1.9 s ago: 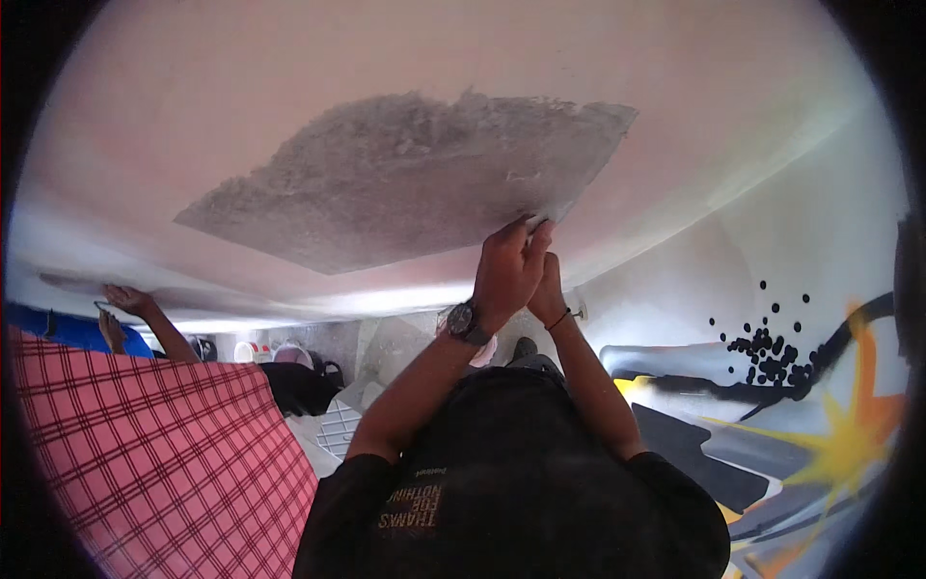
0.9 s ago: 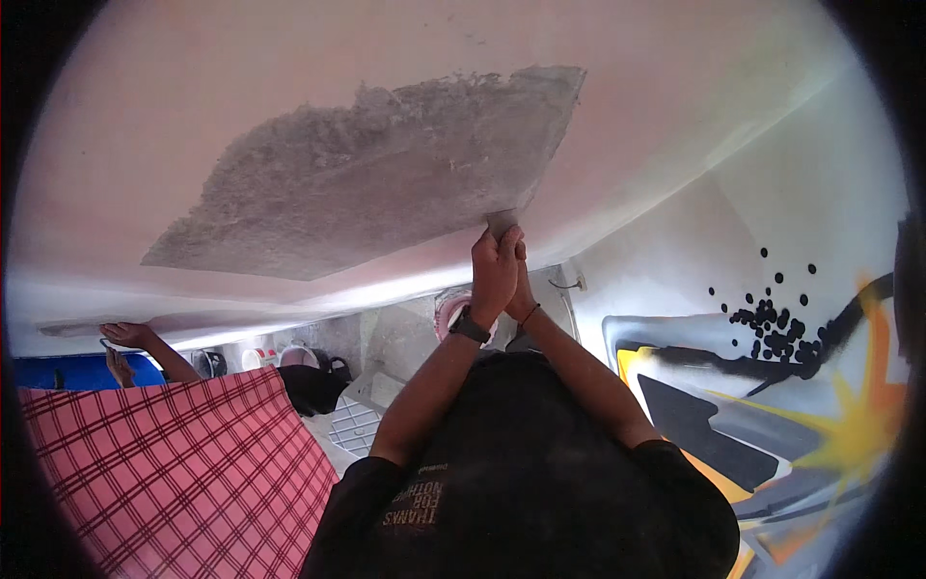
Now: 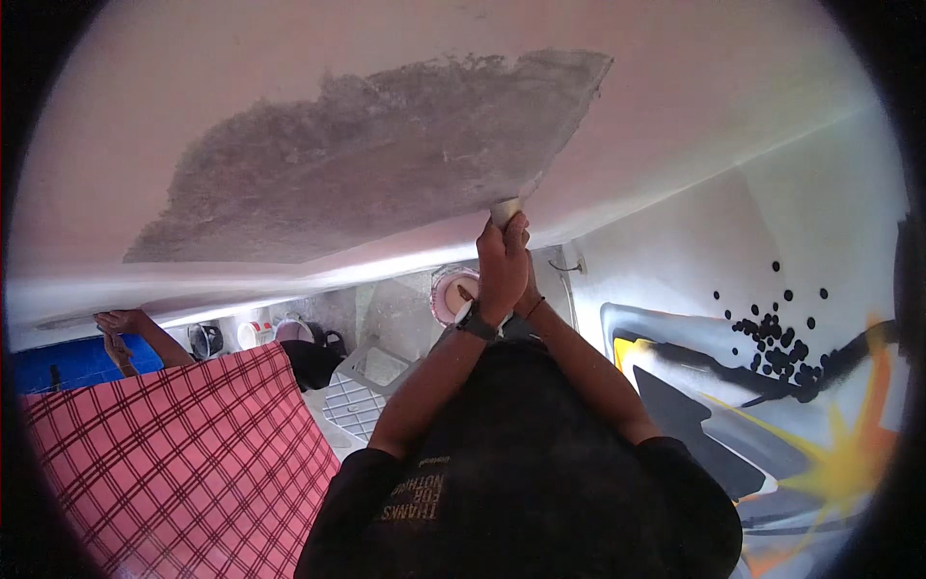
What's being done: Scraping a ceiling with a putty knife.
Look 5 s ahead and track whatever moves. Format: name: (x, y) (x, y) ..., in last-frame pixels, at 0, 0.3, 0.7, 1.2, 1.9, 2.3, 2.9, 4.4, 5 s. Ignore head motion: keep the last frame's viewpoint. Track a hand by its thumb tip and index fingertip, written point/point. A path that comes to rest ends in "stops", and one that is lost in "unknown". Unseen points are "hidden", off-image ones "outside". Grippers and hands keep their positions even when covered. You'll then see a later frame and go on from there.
metal putty knife: (505, 214) (502, 216) (506, 214) (508, 217) (505, 213) (505, 220) (509, 216) (519, 216) (523, 220)
left hand: (519, 217)/(522, 230) (519, 214)/(524, 232) (522, 215)/(527, 234) (524, 213)/(529, 232) (524, 213)/(530, 225) (524, 214)/(528, 225) (529, 215)/(535, 229) (540, 217)/(543, 234) (548, 217)/(549, 234)
right hand: (482, 267)/(489, 252) (482, 270)/(489, 256) (483, 271)/(490, 262) (486, 271)/(493, 267) (486, 266)/(493, 256) (490, 267)/(495, 261) (493, 268)/(498, 260) (500, 272)/(507, 270) (509, 269)/(514, 263)

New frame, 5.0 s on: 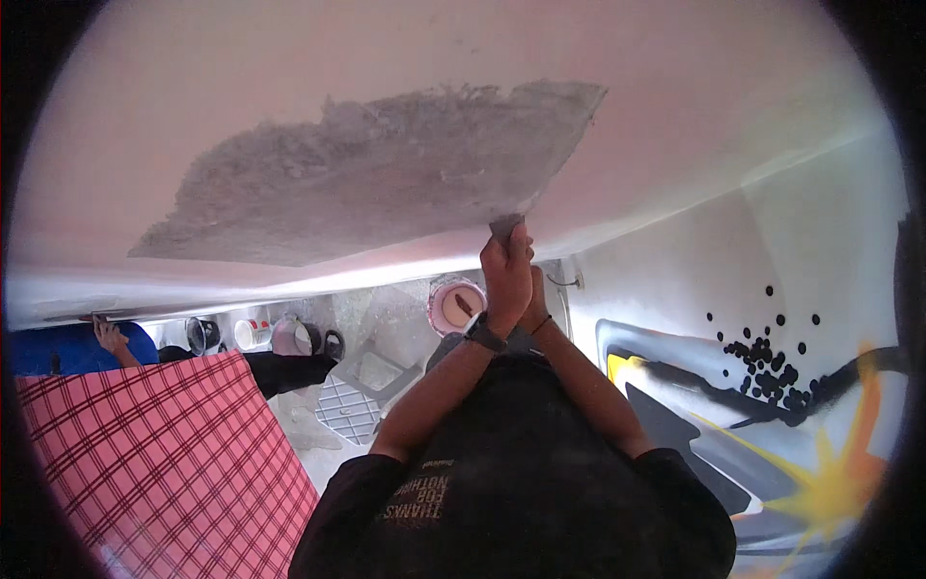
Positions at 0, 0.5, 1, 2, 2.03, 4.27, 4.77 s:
left hand: (524, 226)/(526, 244) (524, 224)/(528, 241) (524, 222)/(526, 246) (500, 217)/(510, 242) (500, 217)/(509, 241) (531, 221)/(533, 242) (532, 222)/(540, 236)
right hand: (491, 278)/(497, 273) (492, 277)/(496, 271) (486, 283)/(496, 280) (470, 285)/(481, 273) (470, 284)/(481, 272) unknown

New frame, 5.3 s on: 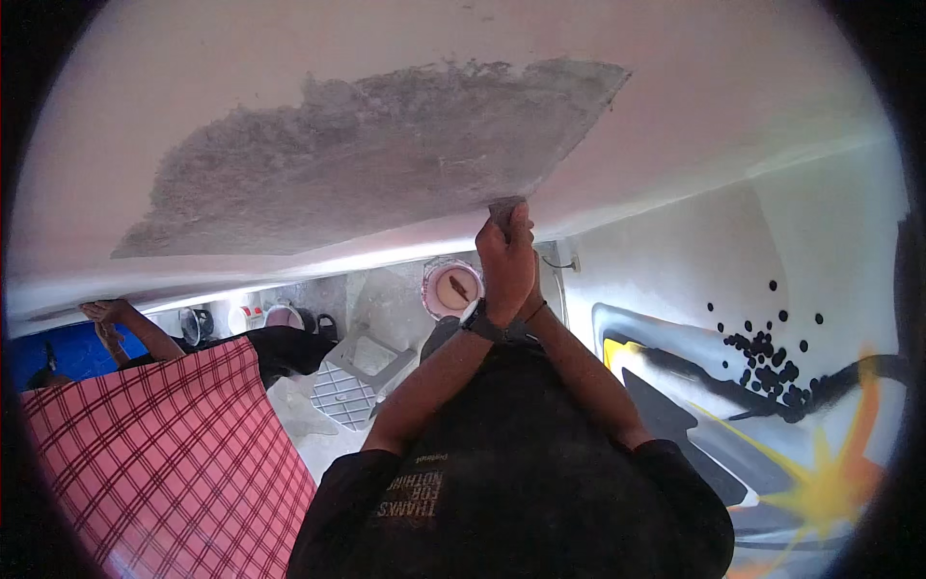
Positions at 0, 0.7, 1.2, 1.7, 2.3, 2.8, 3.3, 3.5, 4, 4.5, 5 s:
metal putty knife: (502, 213) (492, 211) (472, 203) (478, 205) (502, 223) (517, 242) (508, 250) (506, 234) (479, 209) (468, 206) (464, 204)
left hand: (520, 209)/(524, 226) (507, 202)/(512, 227) (491, 195)/(499, 223) (491, 196)/(497, 217) (505, 228)/(504, 224) (514, 262)/(502, 253) (496, 273)/(494, 261) (502, 252)/(509, 250) (489, 207)/(498, 219) (485, 202)/(488, 225) (482, 201)/(484, 226)
right hand: (485, 267)/(493, 266) (466, 265)/(475, 263) unknown

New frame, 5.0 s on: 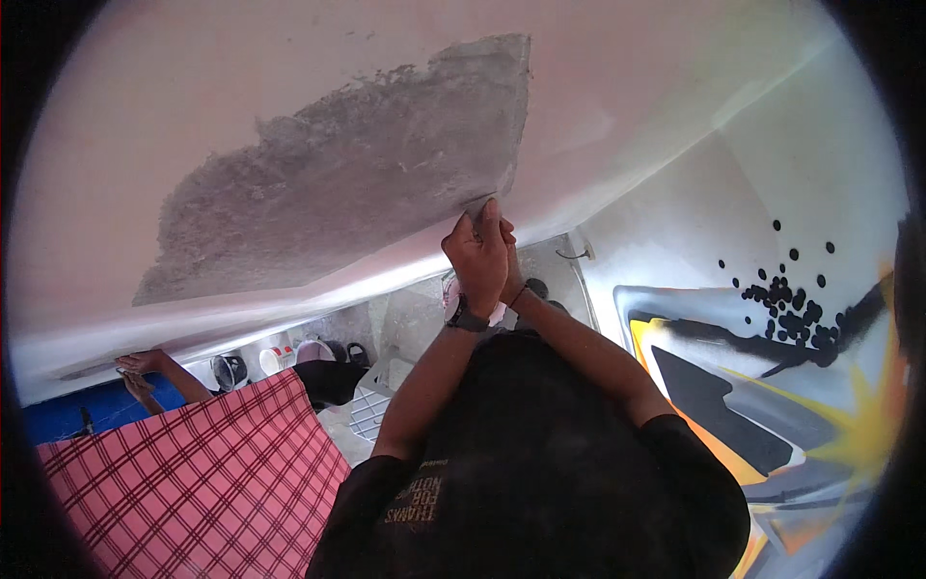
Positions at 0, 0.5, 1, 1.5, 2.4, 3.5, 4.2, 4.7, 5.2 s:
metal putty knife: (479, 211) (485, 212) (496, 209) (500, 212) (492, 211) stops
left hand: (496, 204)/(502, 228) (501, 207)/(509, 228) (512, 206)/(519, 227) (517, 207)/(524, 226) (508, 206)/(516, 229) (507, 208)/(516, 231) (499, 207)/(506, 231) stops
right hand: (466, 245)/(466, 223) (472, 246)/(471, 227) (483, 244)/(481, 225) (487, 251)/(489, 233) (489, 243)/(482, 230) (482, 261)/(491, 228) (474, 255)/(480, 229) (478, 253)/(485, 223) (480, 252)/(493, 221)

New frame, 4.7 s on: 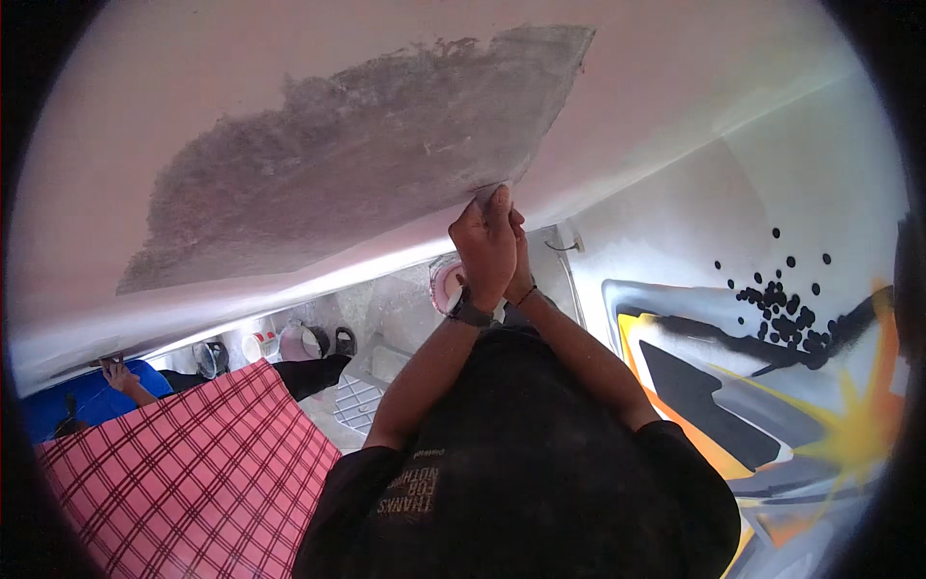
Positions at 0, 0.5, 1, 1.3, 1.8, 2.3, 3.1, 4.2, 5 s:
metal putty knife: (488, 198) (490, 197) (494, 201) (499, 196) (499, 197) (496, 197) (515, 199) (505, 198) (507, 199)
left hand: (505, 197)/(512, 221) (505, 195)/(514, 219) (511, 197)/(519, 218) (520, 197)/(527, 219) (516, 195)/(525, 218) (516, 192)/(524, 215) (532, 199)/(543, 218) unknown
right hand: (476, 244)/(485, 214) (478, 243)/(492, 212) (482, 242)/(495, 211) (490, 242)/(501, 211) (489, 244)/(498, 217) (491, 240)/(500, 210) (509, 248)/(514, 245) (497, 246)/(505, 230) (499, 247)/(503, 245)

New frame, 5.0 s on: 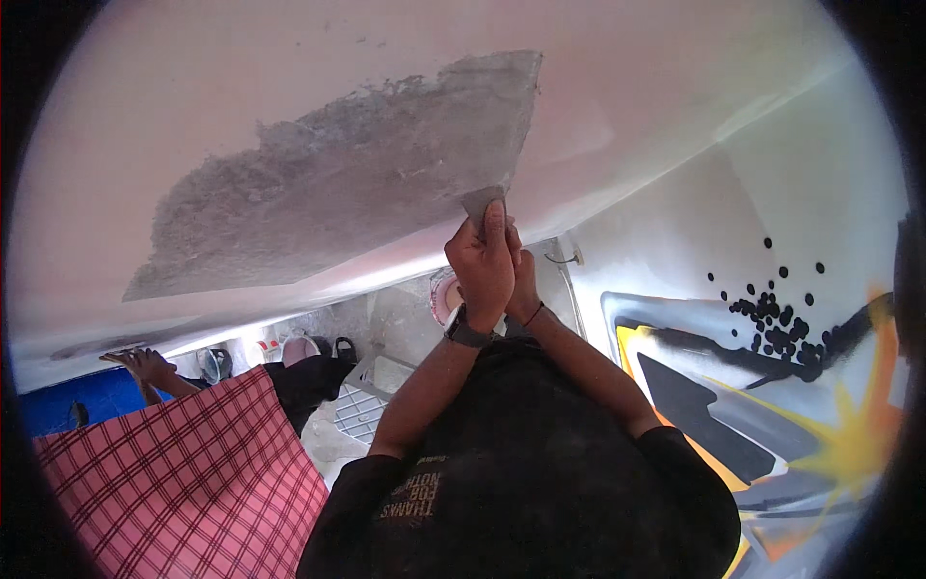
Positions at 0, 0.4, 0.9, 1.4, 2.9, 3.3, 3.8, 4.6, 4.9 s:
metal putty knife: (482, 207) (471, 199) (483, 195) (485, 198) (468, 199) (464, 192) (467, 217) stops
left hand: (498, 203)/(511, 231) (487, 200)/(500, 227) (497, 198)/(509, 229) (500, 201)/(512, 229) (480, 191)/(497, 222) (473, 189)/(490, 219) (469, 212)/(483, 233) (484, 213)/(490, 240) (482, 214)/(490, 241)
right hand: (479, 256)/(483, 253) (471, 255)/(479, 255) (472, 258)/(483, 251) (477, 256)/(485, 252) (465, 250)/(475, 248) (458, 251)/(466, 244) (460, 251)/(467, 227) (456, 266)/(460, 236) (455, 266)/(460, 239)

